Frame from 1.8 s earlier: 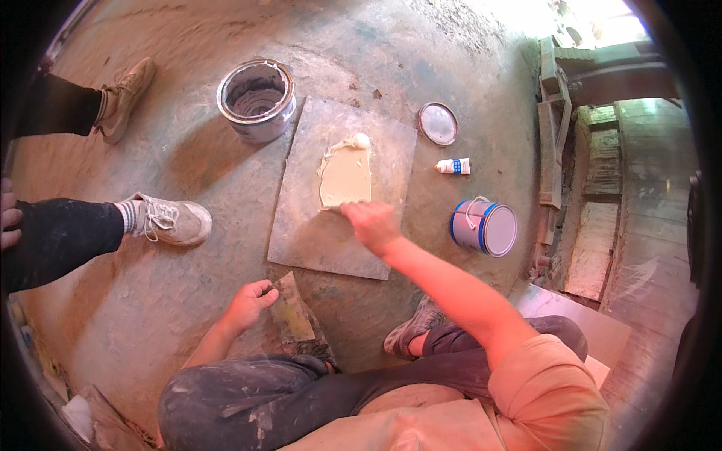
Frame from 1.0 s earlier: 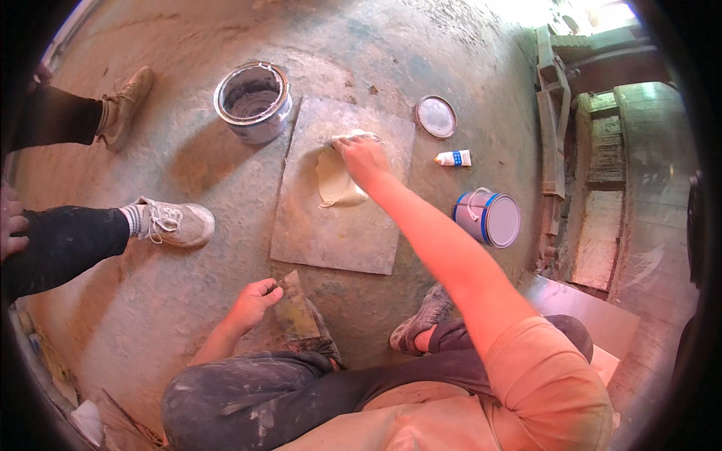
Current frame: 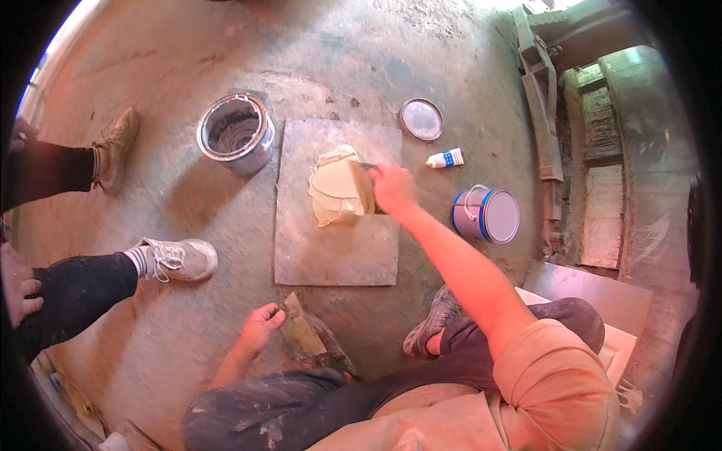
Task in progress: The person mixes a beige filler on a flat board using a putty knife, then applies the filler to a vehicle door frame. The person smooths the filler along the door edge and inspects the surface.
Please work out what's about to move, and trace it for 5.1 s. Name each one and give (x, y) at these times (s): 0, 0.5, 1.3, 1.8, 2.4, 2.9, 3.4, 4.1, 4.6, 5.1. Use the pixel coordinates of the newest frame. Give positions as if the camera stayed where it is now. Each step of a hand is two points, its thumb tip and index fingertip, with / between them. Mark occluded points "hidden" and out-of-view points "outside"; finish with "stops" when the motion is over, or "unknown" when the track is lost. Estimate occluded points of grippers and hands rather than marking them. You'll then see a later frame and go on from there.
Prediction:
rectangular metal putty scraper: (363, 186) (358, 155) (332, 176) (336, 170) (339, 186) (384, 225) (353, 185) (339, 217) (344, 224) (353, 212)
left hand: (283, 312)/(287, 316) (278, 319)/(284, 321) (284, 315)/(289, 316) (286, 313)/(290, 315) (290, 308)/(295, 308) (295, 306)/(301, 308) (291, 310)/(295, 313) stops
right hand: (371, 176)/(374, 177) (347, 140)/(350, 140) (332, 195)/(326, 188) (336, 186)/(326, 179) (340, 202)/(329, 193) (396, 209)/(394, 219) (364, 173)/(367, 178) (353, 216)/(342, 212) (353, 229)/(341, 221) (348, 233)/(337, 219)

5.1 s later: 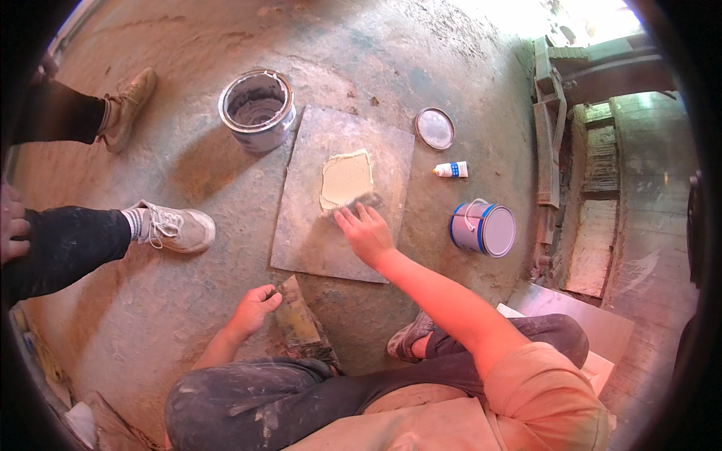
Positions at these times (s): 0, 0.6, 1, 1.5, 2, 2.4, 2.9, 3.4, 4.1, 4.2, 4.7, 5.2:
rectangular metal putty scraper: (359, 205) (400, 131) (566, 69) (538, 13) (512, 29) (573, 107) (622, 273) (614, 280) hidden hidden hidden hidden
stained rectangular metal putty scraper: (296, 310) (293, 305) (243, 272) (162, 233) (286, 148) (386, 99) (464, 175) (502, 186) (660, 328) hidden hidden hidden
left hand: (281, 296)/(286, 297) (277, 290)/(278, 293) (222, 252)/(225, 252) (66, 226)/(80, 188) (227, 136)/(232, 138) (361, 84)/(361, 96) (440, 143)/(447, 152) (479, 151)/(485, 155) unknown
right hand: (351, 225)/(342, 210) (420, 156)/(414, 140) (593, 113)/(590, 81) (562, 58)/(556, 28) (543, 65)/(528, 38) (603, 136)/(587, 115) (636, 306)/(627, 285) (623, 315)/(616, 294) unknown

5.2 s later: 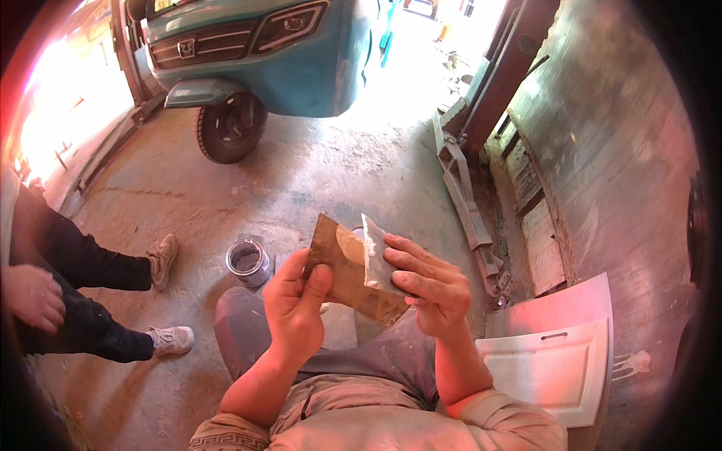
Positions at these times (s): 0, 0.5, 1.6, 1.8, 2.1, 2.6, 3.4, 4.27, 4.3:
rectangular metal putty scraper: (381, 259) (395, 250) (397, 276) (427, 245) (451, 231) (408, 255) (450, 245) (383, 264) (379, 262)
stained rectangular metal putty scraper: (352, 274) (352, 270) (333, 270) (337, 269) (399, 339) (405, 335) (413, 341) (291, 298) (293, 301)
left hand: (323, 269)/(330, 248) (307, 267)/(313, 246) (282, 265)/(290, 246) (291, 264)/(302, 247) (375, 301)/(387, 303) (384, 306)/(390, 309) (396, 310)/(400, 318) (322, 283)/(323, 289) (323, 286)/(325, 294)
right hand: (405, 299)/(392, 272) (413, 283)/(405, 264) (402, 287)/(390, 268) (446, 244)/(439, 237) (460, 210)/(450, 203) (401, 236)/(370, 245) (448, 218)/(428, 205) (418, 246)/(411, 244) (414, 242)/(407, 240)

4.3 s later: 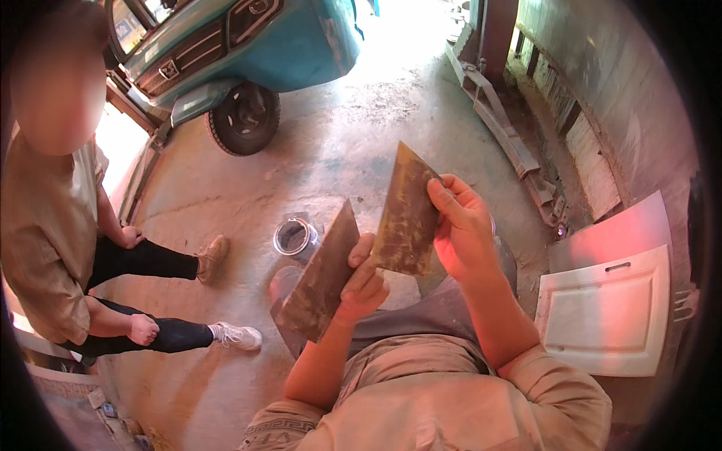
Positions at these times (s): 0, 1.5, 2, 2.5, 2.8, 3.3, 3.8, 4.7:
rectangular metal putty scraper: (407, 211) (467, 165) (421, 212) (377, 223) (439, 231) (457, 168) (447, 185) (430, 212)
stained rectangular metal putty scraper: (320, 273) (394, 256) (336, 236) (363, 251) (326, 232) (386, 253) (335, 226) (392, 239)
left hand: (350, 250)/(352, 259) (368, 259)/(365, 249) (302, 248)/(307, 238) (312, 251)/(319, 241) (288, 253)/(290, 238) (357, 255)/(355, 242) (310, 252)/(305, 243) (377, 259)/(369, 241)
right hand: (440, 181)/(434, 181) (499, 171)/(484, 158) (436, 227)/(425, 208) (408, 257)/(394, 227) (446, 222)/(436, 214) (481, 185)/(462, 176) (407, 229)/(402, 202) (461, 189)/(445, 180)

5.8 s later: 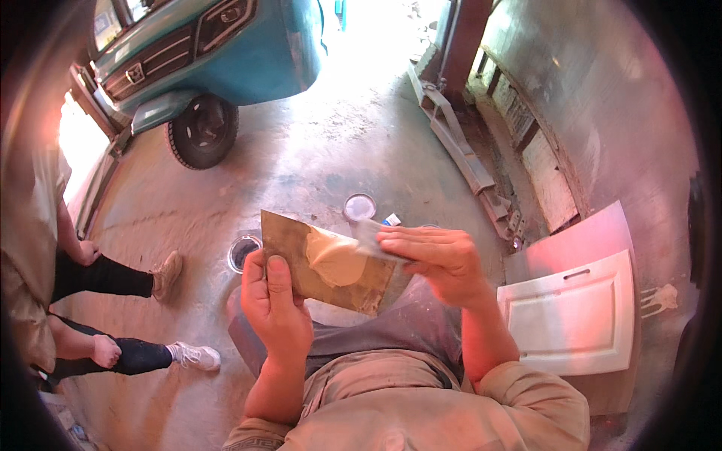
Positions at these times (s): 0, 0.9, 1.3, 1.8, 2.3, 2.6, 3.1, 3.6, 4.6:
rectangular metal putty scraper: (376, 239) (341, 246) (321, 263) (394, 243) (389, 218) (381, 214) (334, 234) (366, 250) (334, 262)
stained rectangular metal putty scraper: (328, 263) (309, 266) (287, 234) (271, 245) (337, 264) (282, 247) (306, 262) (321, 248) (280, 248)
left hand: (268, 260)/(279, 251) (259, 265)/(269, 258) (267, 266)/(263, 257) (234, 271)/(239, 261) (301, 270)/(300, 263) (237, 261)/(245, 251) (254, 263)/(263, 250) (309, 274)/(299, 263) (258, 269)/(256, 257)
right hand: (402, 263)/(391, 240) (374, 264)/(358, 244) (341, 280)/(335, 255) (408, 234)/(397, 224) (415, 229)/(405, 211) (392, 228)/(384, 209) (366, 274)/(357, 240) (398, 222)/(382, 222) (347, 287)/(337, 261)

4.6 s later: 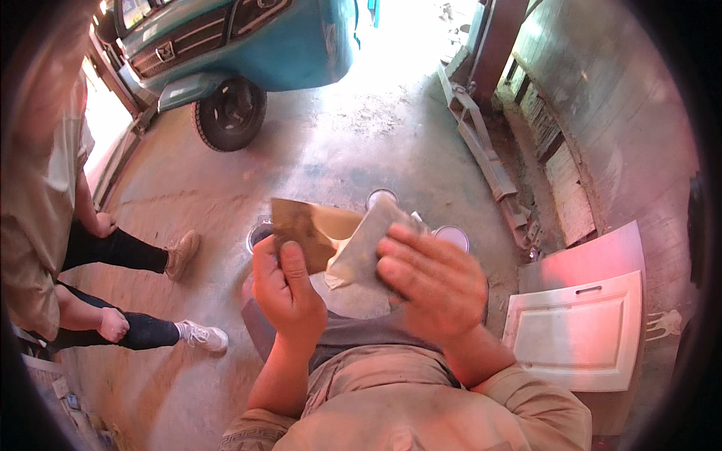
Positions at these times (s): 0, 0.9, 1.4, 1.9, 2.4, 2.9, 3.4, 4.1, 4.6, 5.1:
rectangular metal putty scraper: (370, 248) (457, 180) (416, 226) (464, 176) (428, 201) (394, 225) (403, 242) (405, 243) (458, 196) (402, 239)
stained rectangular metal putty scraper: (312, 231) (369, 272) (297, 230) (375, 265) (308, 233) (345, 246) (368, 244) (316, 238) (390, 276) (326, 248)
left hand: (288, 250)/(287, 239) (346, 276)/(337, 263) (260, 257)/(261, 244) (349, 273)/(343, 257) (280, 258)/(277, 246) (284, 237)/(294, 226) (360, 261)/(351, 244) (276, 250)/(283, 242) (368, 278)/(362, 263) (282, 252)/(293, 245)
right hand: (380, 275)/(374, 247) (478, 197)/(458, 190) (431, 225)/(424, 214) (493, 182)/(475, 168) (411, 228)/(410, 204) (420, 250)/(409, 228) (435, 217)/(420, 213) (423, 243)/(417, 233) (486, 202)/(470, 188) (423, 248)/(414, 235)

